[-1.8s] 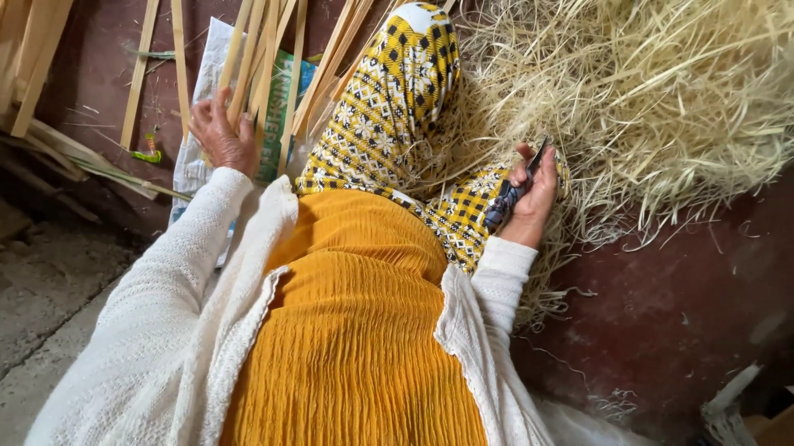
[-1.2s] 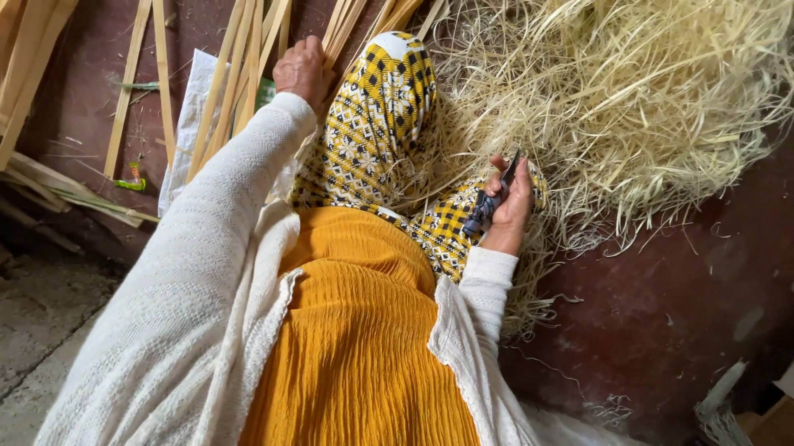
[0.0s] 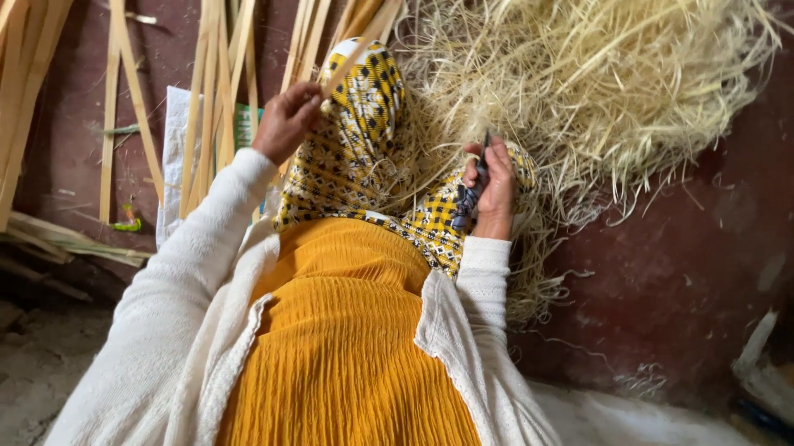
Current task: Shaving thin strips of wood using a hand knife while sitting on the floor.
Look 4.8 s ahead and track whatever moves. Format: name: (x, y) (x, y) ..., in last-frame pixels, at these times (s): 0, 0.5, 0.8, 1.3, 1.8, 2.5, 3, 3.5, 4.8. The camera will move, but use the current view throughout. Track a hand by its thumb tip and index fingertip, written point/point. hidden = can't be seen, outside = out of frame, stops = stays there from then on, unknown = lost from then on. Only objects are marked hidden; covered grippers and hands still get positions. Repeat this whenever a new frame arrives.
knife with dark cloth-wrapped handle: (473, 186) (480, 185) (470, 193) (454, 200) (454, 199) (452, 193) (483, 189) (528, 190) (445, 196)
long thin wooden strip: (337, 77) (466, 146) (460, 154) (451, 147) (453, 149) (452, 152) (439, 164) (395, 166) (454, 152)
left hand: (322, 102)/(329, 96) (376, 169)/(380, 173) (441, 151)/(449, 169) (443, 161)/(458, 150) (451, 169)/(462, 149) (463, 164)/(449, 163) (430, 176)/(422, 174) (389, 176)/(389, 169) (455, 172)/(453, 162)
right hand: (489, 147)/(489, 138) (489, 151)/(485, 142) (480, 160)/(476, 147) (457, 168)/(458, 135) (456, 166)/(463, 137) (464, 164)/(461, 144) (499, 163)/(503, 140) (557, 161)/(565, 139) (457, 168)/(453, 146)

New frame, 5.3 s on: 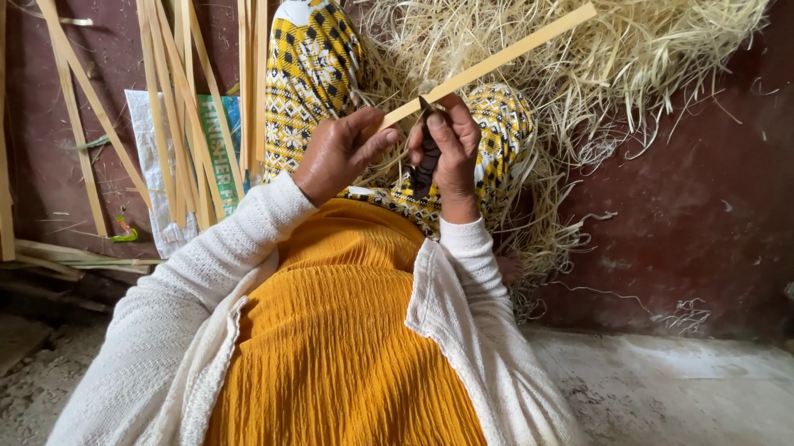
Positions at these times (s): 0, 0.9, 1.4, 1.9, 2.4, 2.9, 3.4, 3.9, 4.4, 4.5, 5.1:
knife with dark cloth-wrapped handle: (427, 147) (458, 142) (415, 161) (420, 157) (422, 159) (444, 147) (497, 134) (444, 146) (421, 152) (421, 152) (429, 152)
long thin wooden strip: (403, 111) (371, 110) (384, 109) (389, 111) (392, 110) (392, 116) (355, 147) (375, 98) (390, 94) (392, 93) (390, 101)
left hand: (400, 132)/(386, 135) (368, 127)/(372, 128) (395, 125)/(399, 129) (404, 128)/(398, 134) (407, 125)/(392, 139) (397, 124)/(373, 156) (355, 153)/(346, 171) (381, 105)/(382, 117) (402, 112)/(393, 116) (404, 113)/(394, 118) (407, 115)/(387, 135)
right hand: (431, 115)/(423, 94) (461, 97)/(454, 67) (401, 126)/(401, 80) (409, 124)/(416, 85) (410, 122)/(409, 104) (438, 108)/(441, 94) (514, 91)/(527, 64) (437, 107)/(442, 78) (411, 113)/(420, 77) (411, 113)/(420, 79) (415, 114)/(413, 98)

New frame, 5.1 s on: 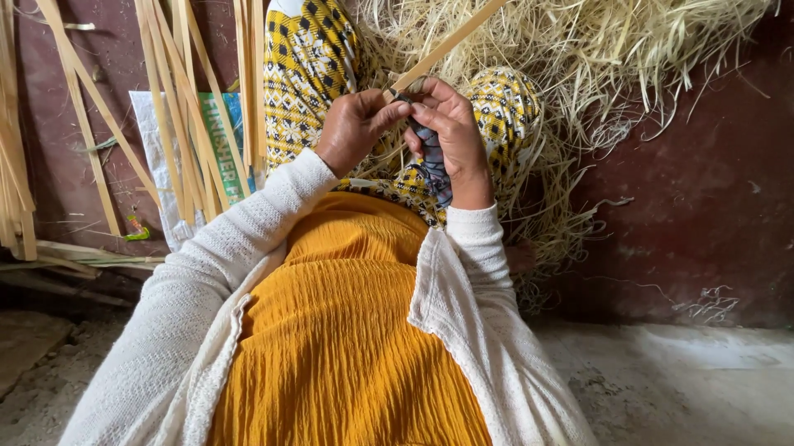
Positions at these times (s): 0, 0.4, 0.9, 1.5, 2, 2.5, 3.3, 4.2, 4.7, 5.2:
knife with dark cloth-wrapped handle: (429, 146) (435, 144) (480, 119) (440, 134) (431, 130) (411, 140) (445, 127) (510, 109) (415, 135) (415, 133)
long thin wooden strip: (387, 95) (383, 103) (367, 131) (371, 106) (376, 112) (376, 102) (364, 127) (345, 114) (375, 87) (380, 84)
left hand: (405, 109)/(387, 130) (399, 112)/(382, 138) (375, 140)/(364, 165) (374, 120)/(370, 129) (378, 124)/(374, 133) (376, 116)/(374, 123) (376, 133)/(370, 144) (344, 131)/(354, 122) (381, 107)/(387, 104) (393, 96)/(399, 100)
right hand: (413, 107)/(410, 92) (426, 101)/(425, 87) (481, 73)/(484, 61) (432, 94)/(435, 54) (416, 96)/(411, 78) (393, 112)/(384, 98) (432, 92)/(431, 79) (523, 60)/(528, 35) (398, 98)/(399, 65) (399, 98)/(400, 64)

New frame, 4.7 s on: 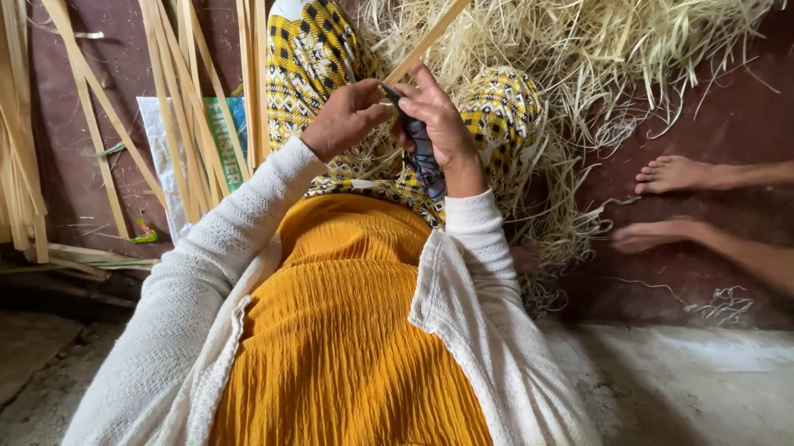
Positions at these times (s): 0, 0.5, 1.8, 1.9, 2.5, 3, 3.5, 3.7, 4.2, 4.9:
knife with dark cloth-wrapped handle: (418, 139) (418, 137) (470, 111) (479, 110) (425, 133) (422, 135) (456, 119) (463, 113) (523, 90) (423, 132)
long thin wooden strip: (378, 92) (383, 89) (360, 132) (353, 135) (370, 99) (374, 105) (348, 131) (340, 140) (315, 147) (379, 97)
left hand: (385, 112)/(391, 109) (396, 101)/(402, 105) (372, 134)/(370, 154) (367, 138)/(360, 162) (371, 109)/(363, 126) (380, 111)/(371, 125) (366, 131)/(357, 149) (361, 140)/(354, 151) (335, 145)/(326, 159) (386, 101)/(384, 114)
right hand: (401, 102)/(402, 70) (402, 102)/(403, 69) (464, 64)/(470, 59) (481, 58)/(484, 47) (413, 97)/(410, 49) (406, 100)/(399, 87) (446, 80)/(442, 67) (454, 76)/(447, 61) (532, 43)/(530, 22) (409, 98)/(405, 80)

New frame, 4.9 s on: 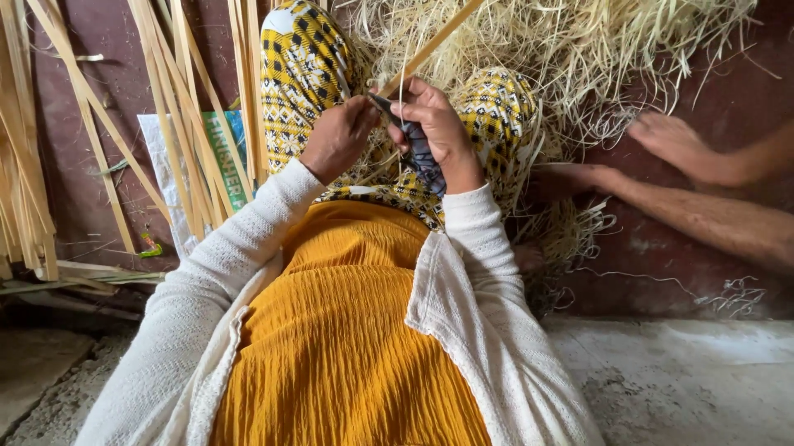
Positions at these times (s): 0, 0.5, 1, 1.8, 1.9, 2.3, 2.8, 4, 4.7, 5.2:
knife with dark cloth-wrapped handle: (413, 139) (444, 122) (455, 112) (446, 144) (429, 151) (414, 157) (433, 145) (515, 102) (411, 163) (447, 133)
long thin wooden strip: (367, 107) (356, 132) (332, 162) (363, 124) (370, 123) (380, 122) (376, 134) (328, 176) (370, 133) (370, 163)
left hand: (374, 110)/(373, 123) (366, 132)/(366, 149) (347, 160)/(348, 172) (359, 118)/(360, 143) (365, 115)/(363, 142) (370, 117)/(370, 144) (365, 128)/(367, 159) (329, 167)/(328, 194) (363, 125)/(371, 154) (370, 148)/(373, 179)
right hand: (397, 106)/(391, 89) (428, 84)/(425, 67) (446, 71)/(444, 58) (429, 104)/(419, 64) (418, 120)/(409, 81) (391, 125)/(390, 108) (412, 117)/(406, 99) (521, 54)/(523, 31) (390, 131)/(382, 117) (428, 94)/(419, 79)

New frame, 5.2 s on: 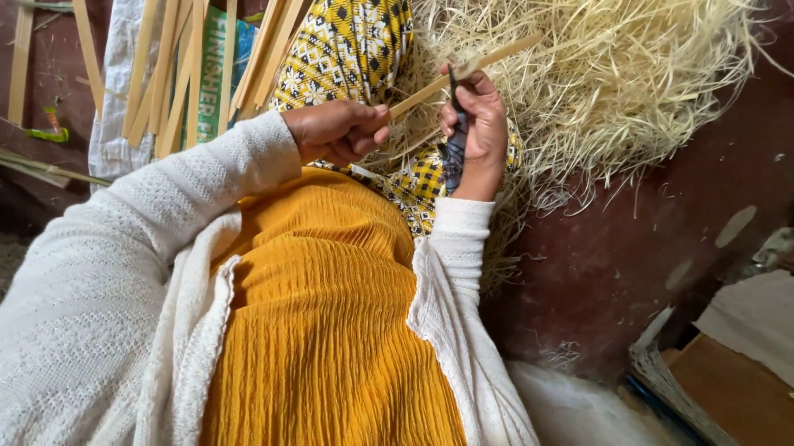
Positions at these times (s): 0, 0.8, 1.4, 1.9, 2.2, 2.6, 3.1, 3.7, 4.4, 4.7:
knife with dark cloth-wrapped handle: (457, 130) (498, 137) (456, 138) (469, 142) (488, 144) (499, 148) (448, 164) (447, 162) (446, 159) (455, 157)
long thin wooden strip: (376, 121) (432, 57) (428, 40) (443, 82) (473, 94) (547, 95) (501, 91) (507, 101) (515, 104) (512, 107)
left hand: (385, 107)/(376, 138) (436, 54)/(442, 62) (421, 22)/(411, 2) (333, 21)/(362, 48) (393, 114)/(409, 121) (428, 104)/(432, 115) (448, 121)/(462, 98) (451, 134)/(468, 105) (450, 125)/(453, 106) (415, 130)/(417, 112)
right hand: (458, 86)/(459, 68) (524, 93)/(531, 79) (475, 96)/(469, 83) (490, 104)/(492, 76) (507, 109)/(508, 110) (518, 110)/(529, 97) (464, 130)/(473, 96) (462, 132)/(481, 104) (461, 131)/(467, 112) (478, 130)/(486, 112)

